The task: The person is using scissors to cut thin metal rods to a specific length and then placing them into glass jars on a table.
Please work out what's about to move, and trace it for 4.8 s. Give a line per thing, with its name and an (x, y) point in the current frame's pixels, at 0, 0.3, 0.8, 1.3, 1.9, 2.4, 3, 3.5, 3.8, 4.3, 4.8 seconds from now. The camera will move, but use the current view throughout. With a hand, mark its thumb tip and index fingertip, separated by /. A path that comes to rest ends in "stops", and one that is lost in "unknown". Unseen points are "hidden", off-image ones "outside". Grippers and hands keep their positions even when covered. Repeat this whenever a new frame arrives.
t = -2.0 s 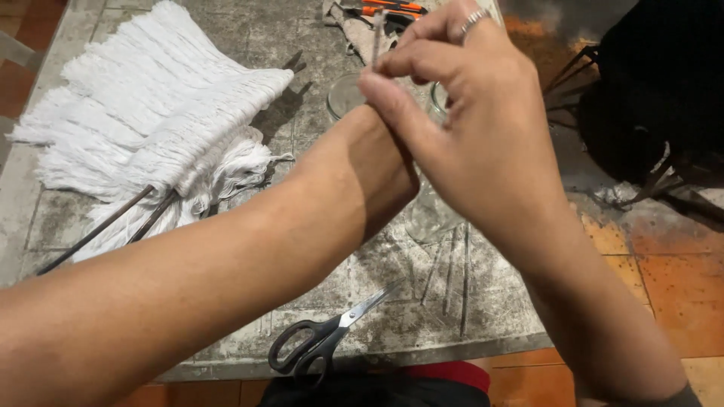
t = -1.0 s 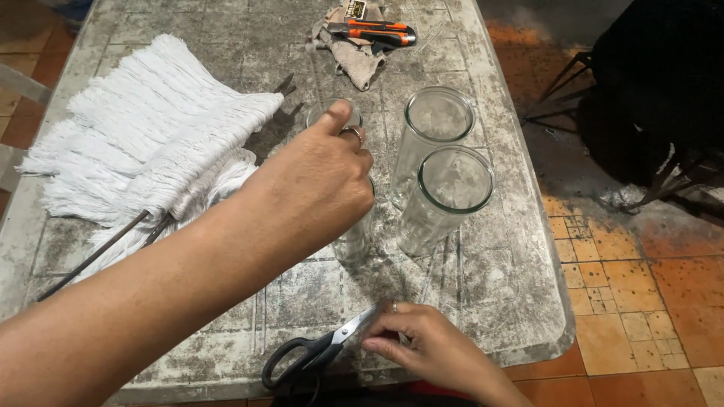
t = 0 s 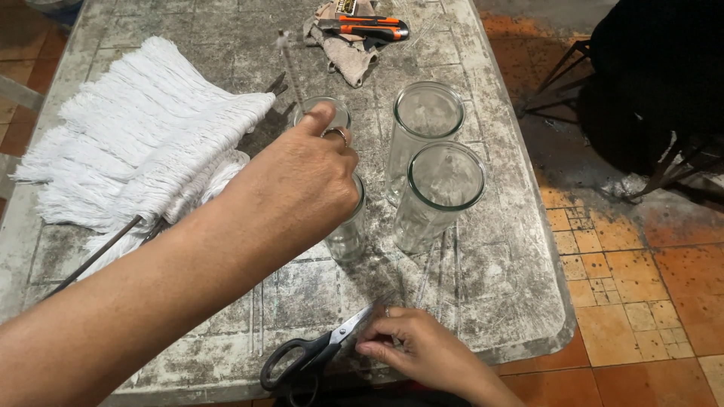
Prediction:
black-handled scissors: (324, 345) (324, 345) (324, 345) (324, 345) (324, 345) (324, 345) (324, 345) (324, 345) (324, 345) (324, 345) (354, 321)
thin gray rod: (293, 77) (297, 80) (303, 83) hidden hidden hidden hidden (382, 324) (376, 309) (372, 302) (383, 272)
left hand: (323, 193)/(316, 208) (326, 203)/(316, 212) (331, 201)/(316, 215) (331, 202)/(317, 207) (330, 208)/(317, 208) (327, 201)/(316, 208) outside/(292, 389) (381, 326)/(371, 323) (371, 315)/(371, 308) (366, 307)/(368, 298) (341, 330)/(344, 311)
right hand: (360, 353)/(365, 350) (360, 353)/(363, 350) (356, 371)/(357, 366) (354, 383)/(355, 379) (358, 379)/(360, 376) (357, 378)/(358, 376) outside/(467, 396) (386, 336)/(386, 326) (378, 320)/(378, 313) (375, 310)/(376, 302) (379, 287)/(372, 273)

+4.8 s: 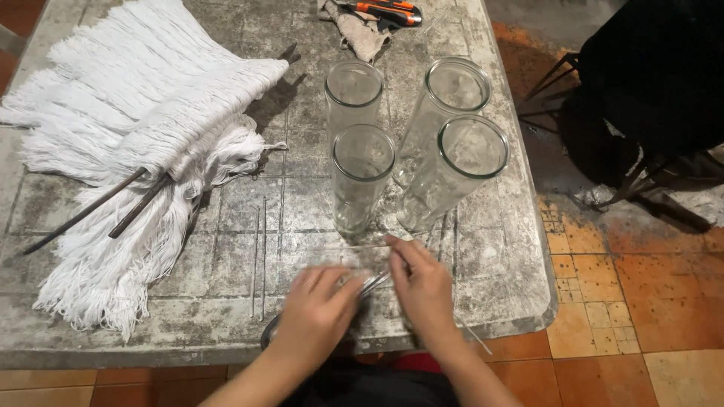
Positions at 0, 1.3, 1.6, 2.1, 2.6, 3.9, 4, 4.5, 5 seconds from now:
black-handled scissors: (360, 292) (337, 326) (338, 323) (340, 318) (340, 322) (362, 292) stops
thin gray rod: (396, 243) (370, 283) (373, 278) (373, 274) (371, 279) (369, 308) (378, 312) (375, 327) (456, 332)
short thin rod piece: hidden hidden hidden hidden hidden (316, 285) (329, 261) (317, 272) (265, 252)
left hand: (352, 296)/(358, 277) (326, 365)/(333, 353) (334, 365)/(338, 352) (330, 357)/(335, 353) (327, 355)/(342, 356) (324, 278)/(324, 276) (321, 270)/(303, 247) (332, 290)/(338, 276) (285, 270)/(272, 249)
right hand: (391, 257)/(385, 244) (369, 289)/(372, 283) (374, 287)/(373, 279) (373, 281)/(374, 273) (373, 289)/(370, 278) (360, 301)/(352, 292) (349, 303)/(346, 296) (338, 320)/(338, 310) (493, 320)/(505, 319)

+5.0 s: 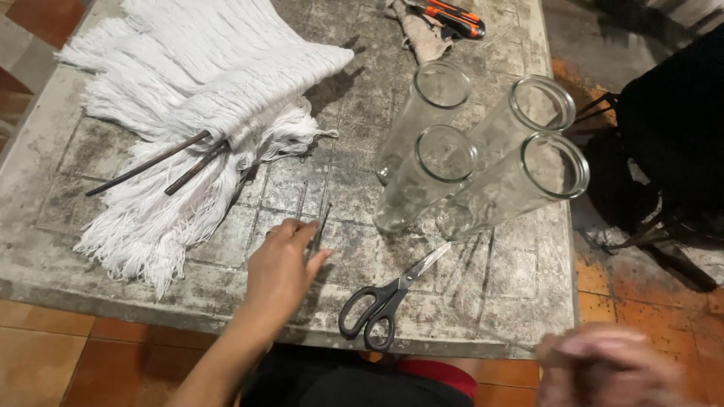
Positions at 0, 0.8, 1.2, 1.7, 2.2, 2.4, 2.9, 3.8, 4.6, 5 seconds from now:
thin gray rod: (520, 345) (452, 268) (440, 263) (452, 138) hidden hidden hidden hidden hidden hidden
short thin rod piece: (319, 232) (321, 246) stops
left hand: (332, 253)/(321, 230) (390, 256)/(389, 233) (384, 231)/(389, 221) (451, 107)/(449, 96) (441, 149)/(436, 154) (439, 156)/(434, 164) (440, 158)/(435, 167) (437, 173)/(436, 169) stops
right hand: (562, 339)/(581, 340) (507, 276)/(494, 259) (477, 288)/(471, 278) (463, 280)/(453, 274) (468, 280)/(455, 277) (467, 281)/(454, 277) (461, 282)/(449, 280) (458, 281)/(443, 279) stops

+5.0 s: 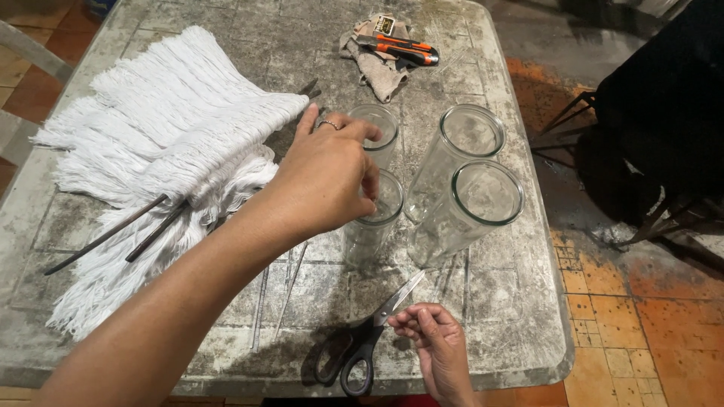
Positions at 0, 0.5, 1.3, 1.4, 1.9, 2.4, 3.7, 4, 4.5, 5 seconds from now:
thin gray rod: hidden hidden (557, 329) (556, 348) (513, 365) (523, 353) (570, 334) (560, 348) (492, 393) (461, 402)
thin gray rod: (466, 283) (466, 283) (482, 284) (527, 264) (547, 280) (560, 283) (605, 283) (591, 288) (474, 327) (432, 353)
left hand: (371, 209)/(369, 207) (327, 240)/(355, 230) (464, 290)/(479, 251) (478, 297)/(484, 262) (533, 310)/(533, 310) (541, 336)/(547, 302) outside/(558, 355) outside/(573, 375) (470, 334)/(465, 343) (433, 378)/(433, 360)
right hand: (422, 311)/(409, 312) (458, 327)/(444, 325) (525, 355)/(533, 355) (527, 355)/(528, 350) (523, 366)/(492, 342) (519, 366)/(491, 343) (542, 367)/(541, 355) (536, 394)/(517, 369) outside outside

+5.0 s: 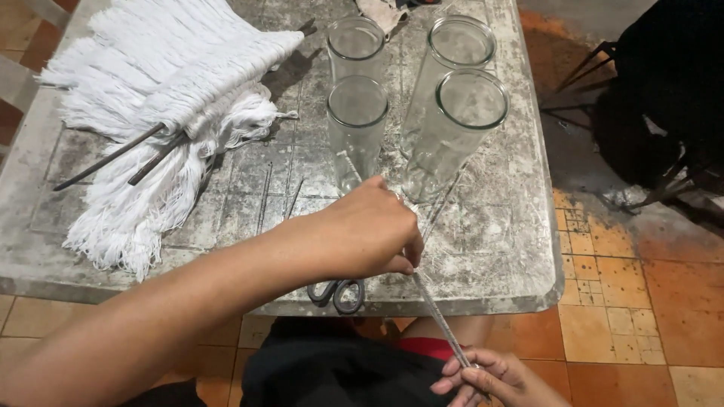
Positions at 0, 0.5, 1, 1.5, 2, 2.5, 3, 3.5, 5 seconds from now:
black-handled scissors: (342, 289) (342, 289) (342, 289) (355, 255) (286, 292) (306, 273) (301, 273) (315, 247) (296, 233)
thin gray rod: (438, 313) (428, 311) (427, 306) (426, 282) (427, 267) (418, 280) (421, 281) (431, 266) (408, 273)
thin gray rod: (409, 266) (402, 266) (407, 269) (405, 249) (399, 237) (387, 260) (412, 279) (425, 267) (403, 272)
left hand: (406, 281)/(408, 268) (395, 267)/(396, 259) (381, 234)/(372, 246) (327, 289)/(337, 254) (272, 327)/(290, 317) (291, 307)/(308, 298) (295, 306)/(309, 301) (285, 280)/(309, 241) (408, 221)/(414, 180)
right hand: (465, 373)/(446, 373) (454, 364)/(437, 367) (443, 352)/(425, 352) (434, 309)/(422, 296) (444, 299)/(437, 273) (437, 310)/(431, 282) (448, 304)/(429, 277) (429, 301)/(410, 296) (398, 309)/(382, 297)

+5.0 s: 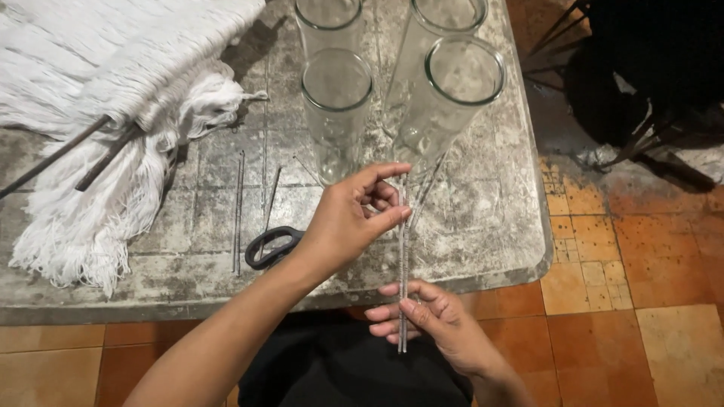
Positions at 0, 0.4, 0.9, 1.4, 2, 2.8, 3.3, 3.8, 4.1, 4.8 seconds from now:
black-handled scissors: (285, 243) (285, 243) (285, 243) (285, 243) (285, 243) (285, 243) (336, 226) (313, 265) (305, 269) (309, 274)
thin gray rod: (405, 260) (404, 260) (431, 280) (426, 278) (419, 269) (484, 229) (493, 224) stops
thin gray rod: (400, 260) (399, 259) (399, 252) (399, 256) (415, 264) (476, 225) (486, 221) stops
short thin rod piece: (273, 199) (273, 199) (273, 199) (273, 199) (273, 199) (273, 199) (273, 199) (273, 199) (273, 199) (237, 224)
left hand: (408, 213)/(411, 167) (407, 217)/(408, 167) (403, 251)/(411, 234) (406, 253)/(417, 235) (426, 260)/(422, 248) (501, 226)/(497, 199) (360, 243)/(355, 220) (334, 230)/(347, 213) (301, 226)/(314, 224) (231, 215)/(227, 183)
right hand: (402, 303)/(383, 291) (401, 305)/(382, 292) (426, 288)/(414, 269) (424, 290)/(411, 271) (419, 297)/(406, 283) (479, 300)/(454, 301) (448, 291)/(427, 297) (364, 260)/(365, 248) (349, 268)/(346, 261) (296, 213)/(295, 206)

